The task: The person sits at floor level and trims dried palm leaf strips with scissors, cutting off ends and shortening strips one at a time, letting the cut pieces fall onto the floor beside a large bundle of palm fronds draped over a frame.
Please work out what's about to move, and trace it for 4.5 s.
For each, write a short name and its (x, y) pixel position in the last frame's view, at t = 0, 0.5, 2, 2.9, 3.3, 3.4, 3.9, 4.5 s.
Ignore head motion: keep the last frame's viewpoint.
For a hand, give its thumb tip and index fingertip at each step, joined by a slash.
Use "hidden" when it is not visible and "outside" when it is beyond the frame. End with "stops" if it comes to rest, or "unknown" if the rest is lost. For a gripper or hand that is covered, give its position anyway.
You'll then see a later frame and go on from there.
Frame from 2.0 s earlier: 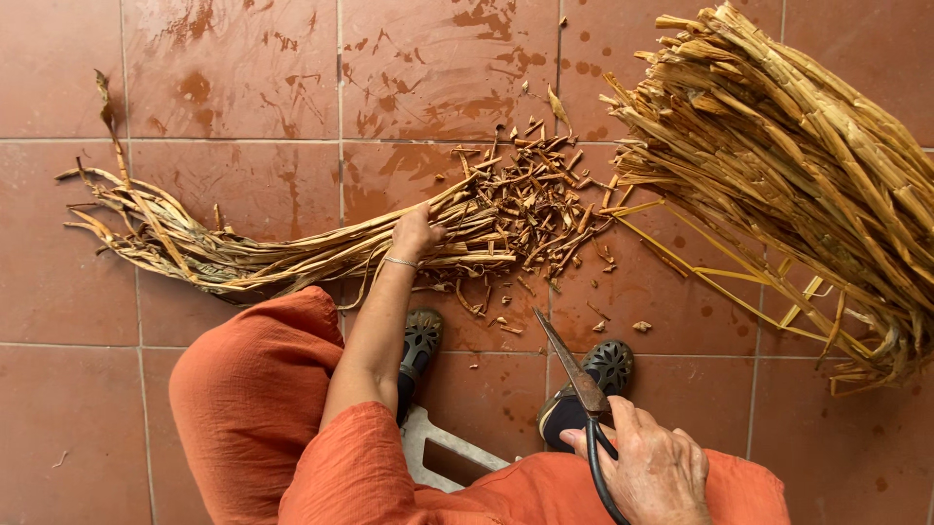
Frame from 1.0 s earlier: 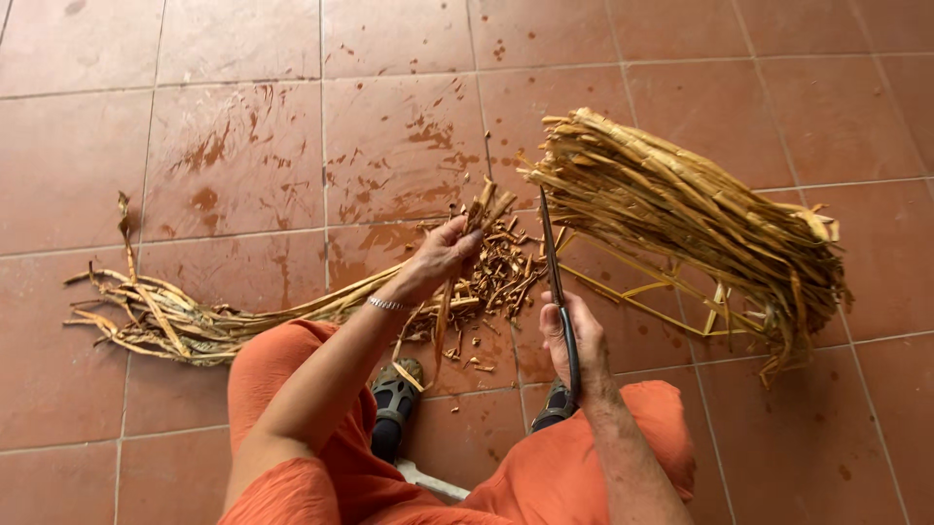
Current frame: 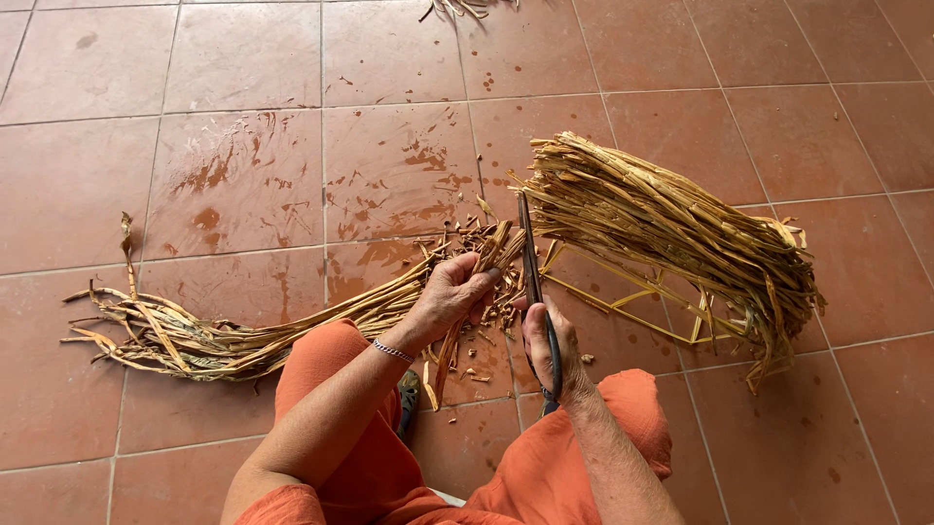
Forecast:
large black-handled scissors: (534, 292) (555, 294) (663, 273) (766, 343) (815, 378) (820, 381) (765, 359) (561, 329)
small bunch of dried palm strips: (464, 289) (475, 312) (512, 294) (564, 320) (565, 311) (560, 308) (519, 339) (429, 313)
left hand: (496, 271)/(498, 278) (509, 294)/(519, 282) (476, 306)/(489, 312) (414, 253)/(424, 251) (386, 229)/(394, 223) (374, 220)/(383, 215) (370, 187)/(375, 193) (444, 220)/(447, 229)
right hand: (539, 305)/(516, 308) (517, 301)/(537, 286) (593, 274)/(618, 262) (700, 347)/(719, 340) (749, 364)/(772, 364) (748, 367)/(777, 366) (703, 360)/(721, 357) (554, 346)/(552, 321)

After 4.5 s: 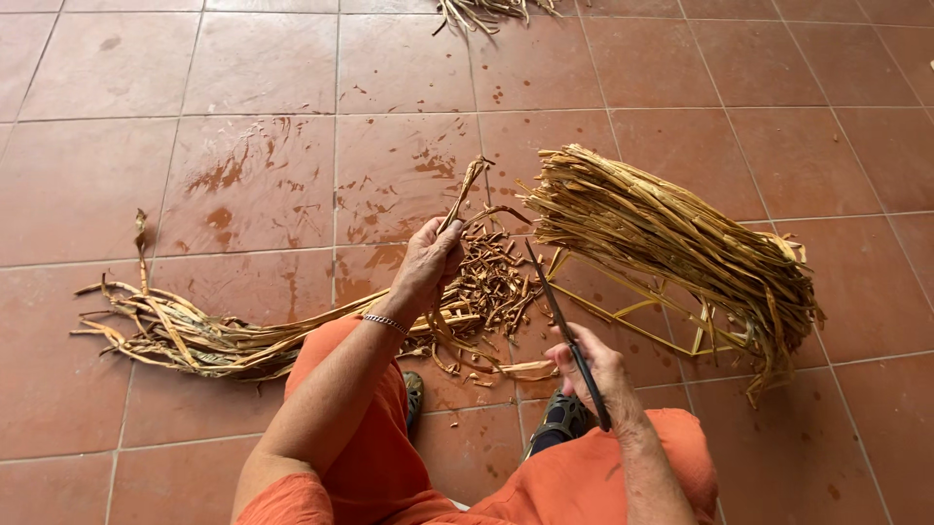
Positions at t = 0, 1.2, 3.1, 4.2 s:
large black-handled scissors: (566, 332) (558, 306) (704, 354) (733, 401)
small bunch of dried palm strips: (438, 314) (486, 275) (585, 170) hidden
left hand: (456, 223)/(459, 232) (490, 265)/(494, 276) (607, 123)/(614, 117) (880, 128)/(864, 132)
right hand: (560, 349)/(558, 326) (579, 330)/(541, 308) (725, 367)/(665, 346) (745, 421)/(692, 392)

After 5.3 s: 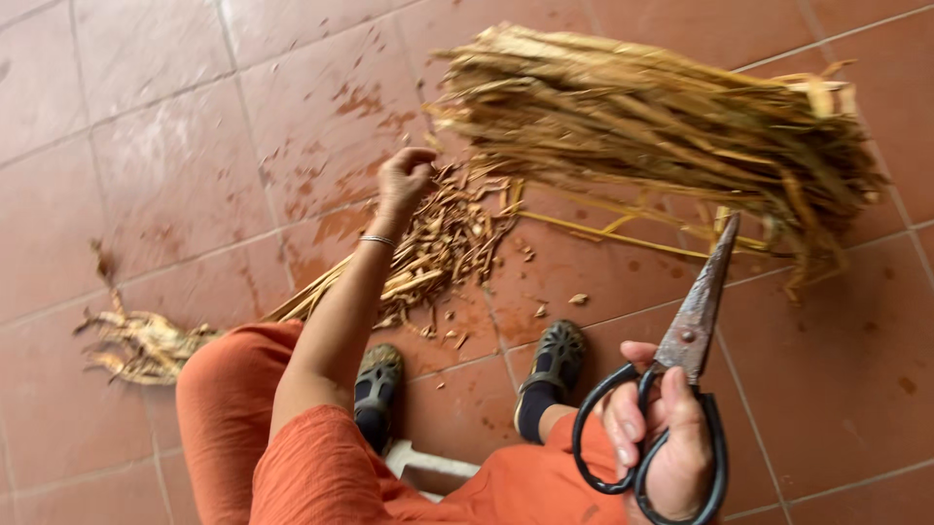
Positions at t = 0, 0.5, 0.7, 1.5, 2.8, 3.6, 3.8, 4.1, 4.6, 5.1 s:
large black-handled scissors: (682, 347) (605, 325) (603, 305) (531, 276) (476, 256) (467, 262) (468, 260) (461, 266) (485, 265) (456, 270)
small bunch of dried palm strips: hidden (352, 279) (350, 284) (328, 257) (355, 262) (352, 260) (346, 262) (346, 264) (348, 268) (358, 277)
left hand: (429, 161)/(438, 153) (357, 279)/(351, 246) (353, 281)/(350, 254) (353, 247)/(353, 243) (389, 247)/(390, 249) (384, 250)/(389, 242) (376, 250)/(383, 240) (375, 254)/(384, 240) (373, 251)/(380, 243) (380, 252)/(393, 256)
right hand: (686, 378)/(630, 353) (574, 355)/(579, 319) (578, 335)/(578, 313) (509, 294)/(506, 280) (472, 280)/(468, 276) (471, 288)/(455, 269) (472, 288)/(460, 287) (466, 293)/(452, 275) (486, 292)/(462, 274) (454, 289)/(447, 273)

